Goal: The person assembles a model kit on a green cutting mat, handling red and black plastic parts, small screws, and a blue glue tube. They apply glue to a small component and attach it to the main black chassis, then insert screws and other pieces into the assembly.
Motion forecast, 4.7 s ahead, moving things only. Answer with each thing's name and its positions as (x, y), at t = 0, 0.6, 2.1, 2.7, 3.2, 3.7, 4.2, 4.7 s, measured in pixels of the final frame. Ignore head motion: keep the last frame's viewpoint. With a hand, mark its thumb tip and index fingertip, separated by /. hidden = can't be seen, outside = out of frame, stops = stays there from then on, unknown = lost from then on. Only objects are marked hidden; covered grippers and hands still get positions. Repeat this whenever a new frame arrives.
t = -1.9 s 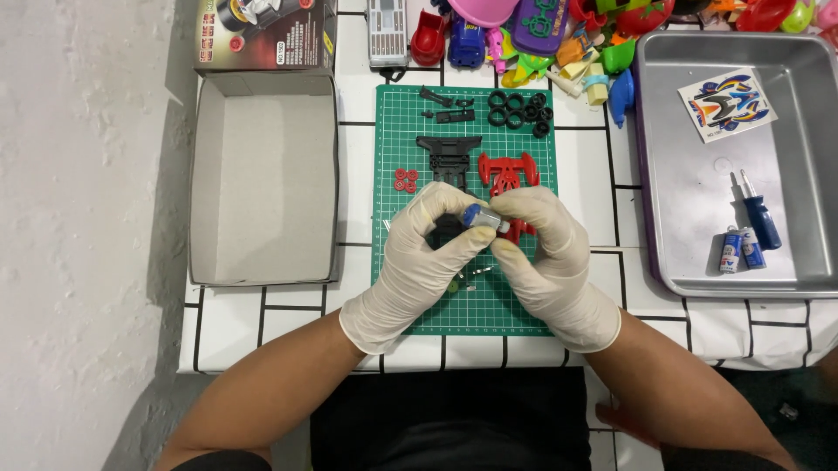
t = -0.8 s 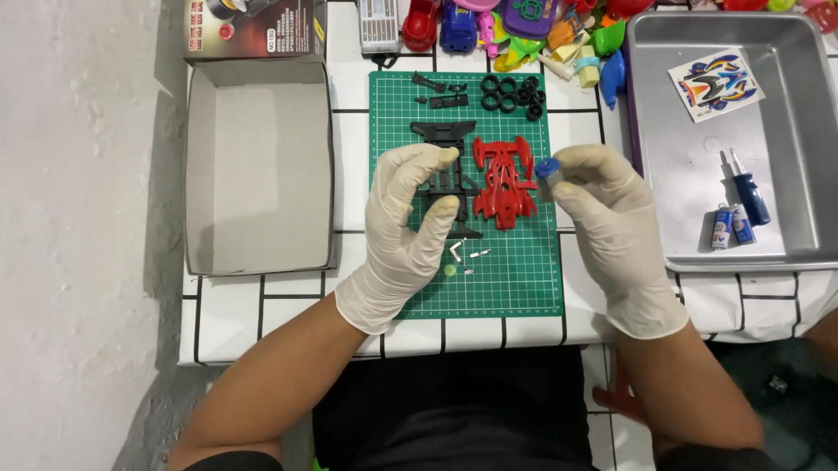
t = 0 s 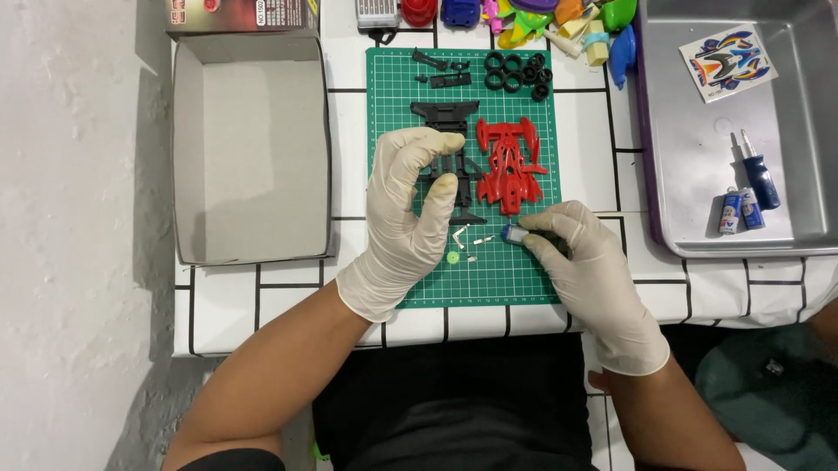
left hand: (449, 175)/(459, 142) (450, 173)/(461, 146) (442, 172)/(458, 144) (426, 156)/(441, 136) (474, 196)/(462, 147) stops
right hand: (522, 237)/(516, 223) (487, 253)/(491, 236) (474, 254)/(477, 244) (478, 254)/(478, 239) (519, 202)/(519, 136) (498, 210)/(502, 131) (496, 212)/(497, 140) (493, 213)/(493, 142)

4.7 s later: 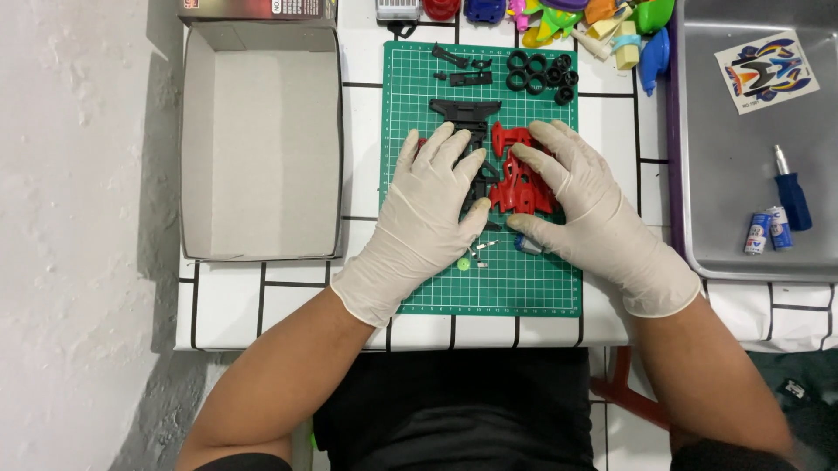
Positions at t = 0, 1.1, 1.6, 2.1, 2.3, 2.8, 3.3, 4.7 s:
left hand: (485, 201)/(483, 153) (481, 204)/(481, 156) (487, 183)/(480, 124) (437, 206)/(377, 93) (410, 250)/(366, 91) (419, 251)/(368, 96) (401, 184)/(420, 204) (412, 162)/(405, 215)
right hand: (509, 220)/(514, 147) (507, 214)/(518, 145) (524, 194)/(546, 126) (575, 155)/(612, 91) (570, 154)/(601, 98) (587, 148)/(600, 102) (594, 147)/(603, 199) (615, 148)/(621, 201)

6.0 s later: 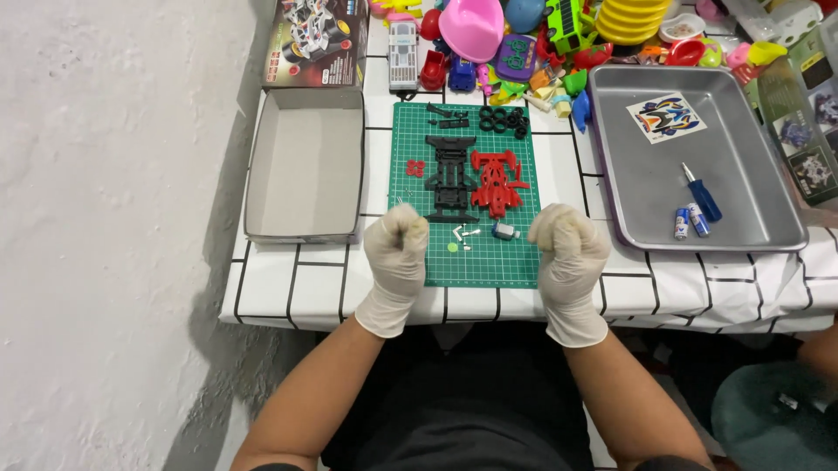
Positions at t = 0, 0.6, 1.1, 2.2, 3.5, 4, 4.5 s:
small straight metal contact strip: (471, 233) (471, 233) (471, 233) (468, 225) (464, 182) (464, 185) (463, 191)
left hand: (416, 219)/(412, 238) (452, 262)/(441, 188) (472, 248)/(437, 176) (456, 237)/(453, 221) (455, 175)/(455, 171) (458, 184)/(459, 183) (462, 185)/(458, 182)
right hand: (561, 213)/(547, 239) (609, 215)/(572, 167) (512, 224)/(528, 189) (472, 224)/(474, 220) (467, 181)/(468, 176) (463, 186)/(466, 181) (466, 187)/(467, 187)

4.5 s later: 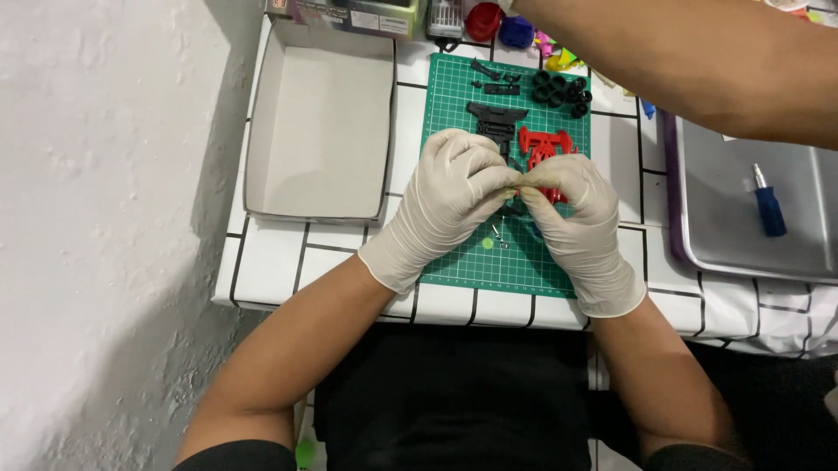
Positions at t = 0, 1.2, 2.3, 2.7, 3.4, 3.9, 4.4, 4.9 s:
small straight metal contact strip: (516, 187) (518, 182) (551, 162) (539, 104) (498, 126) stops
black plastic car chassis: (496, 135) (496, 135) (496, 135) (496, 135) (494, 156) stops
left hand: (522, 185)/(515, 179) (516, 180)/(512, 179) (475, 148)/(473, 131) (490, 108)/(491, 89) (477, 141)/(476, 119) (479, 141)/(482, 118) (481, 142)/(486, 124) (480, 133)/(487, 115)
right hand: (520, 183)/(523, 184) (523, 183)/(526, 183) (552, 163)/(555, 158) (540, 104)/(543, 102) (508, 129)/(513, 128) (504, 132)/(511, 133) (503, 140)/(510, 133) (508, 132)/(515, 125)

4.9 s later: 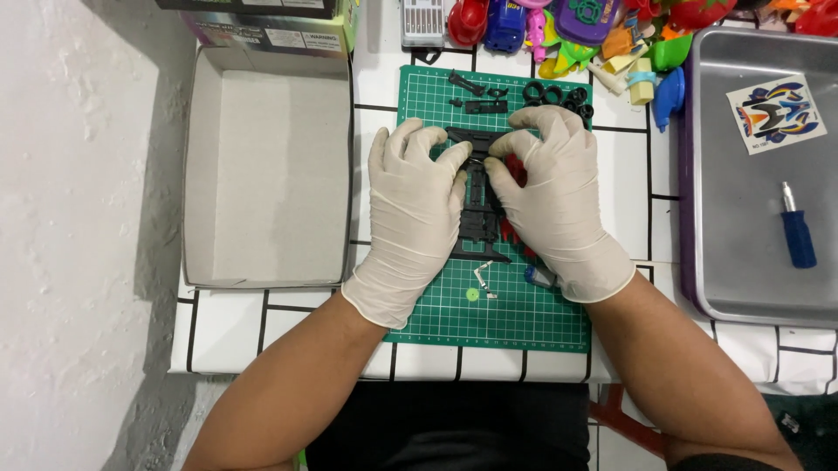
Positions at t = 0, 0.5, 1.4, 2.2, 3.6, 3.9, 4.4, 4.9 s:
small straight metal contact strip: (478, 160) (539, 115) (558, 121) (512, 147) (507, 154) (505, 154) (485, 154) (487, 155)
black plastic car chassis: (477, 194) (490, 204) (490, 204) (490, 204) (490, 204) (490, 204) (480, 196) (483, 194)
left hand: (461, 165)/(468, 144) (470, 133)/(473, 124) (454, 100)/(444, 102) (512, 149)/(511, 142) (510, 154)/(507, 146) (502, 154)/(502, 140) (473, 176)/(459, 116) (471, 174)/(460, 113)
right hand: (494, 161)/(501, 156) (552, 112)/(550, 114) (565, 123)/(563, 116) (509, 148)/(514, 144) (509, 156)/(507, 147) (506, 155)/(509, 149) (492, 152)/(494, 155) (494, 153)/(498, 158)

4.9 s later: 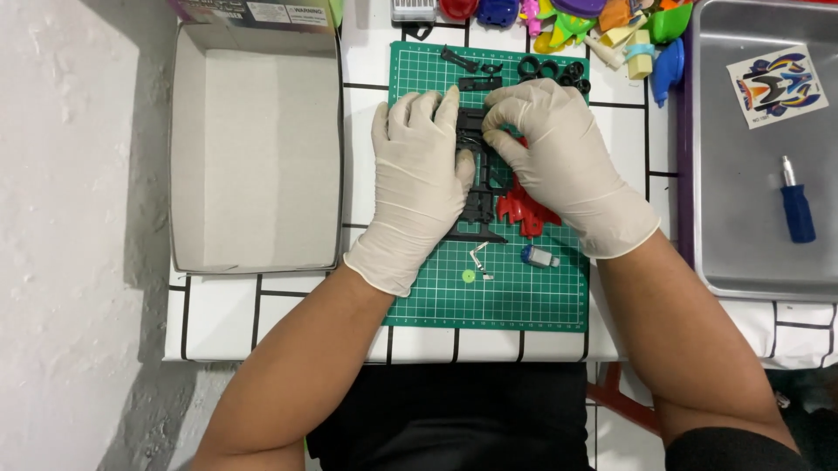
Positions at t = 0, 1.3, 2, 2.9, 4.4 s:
left hand: (464, 154)/(452, 90) (454, 152)/(458, 76) (445, 151)/(460, 71) (447, 150)/(459, 72) (457, 136)/(451, 84)
right hand: (487, 131)/(492, 136) (489, 136)/(490, 139) (485, 133)/(487, 134) (485, 130)/(486, 133) (485, 148)/(489, 149)

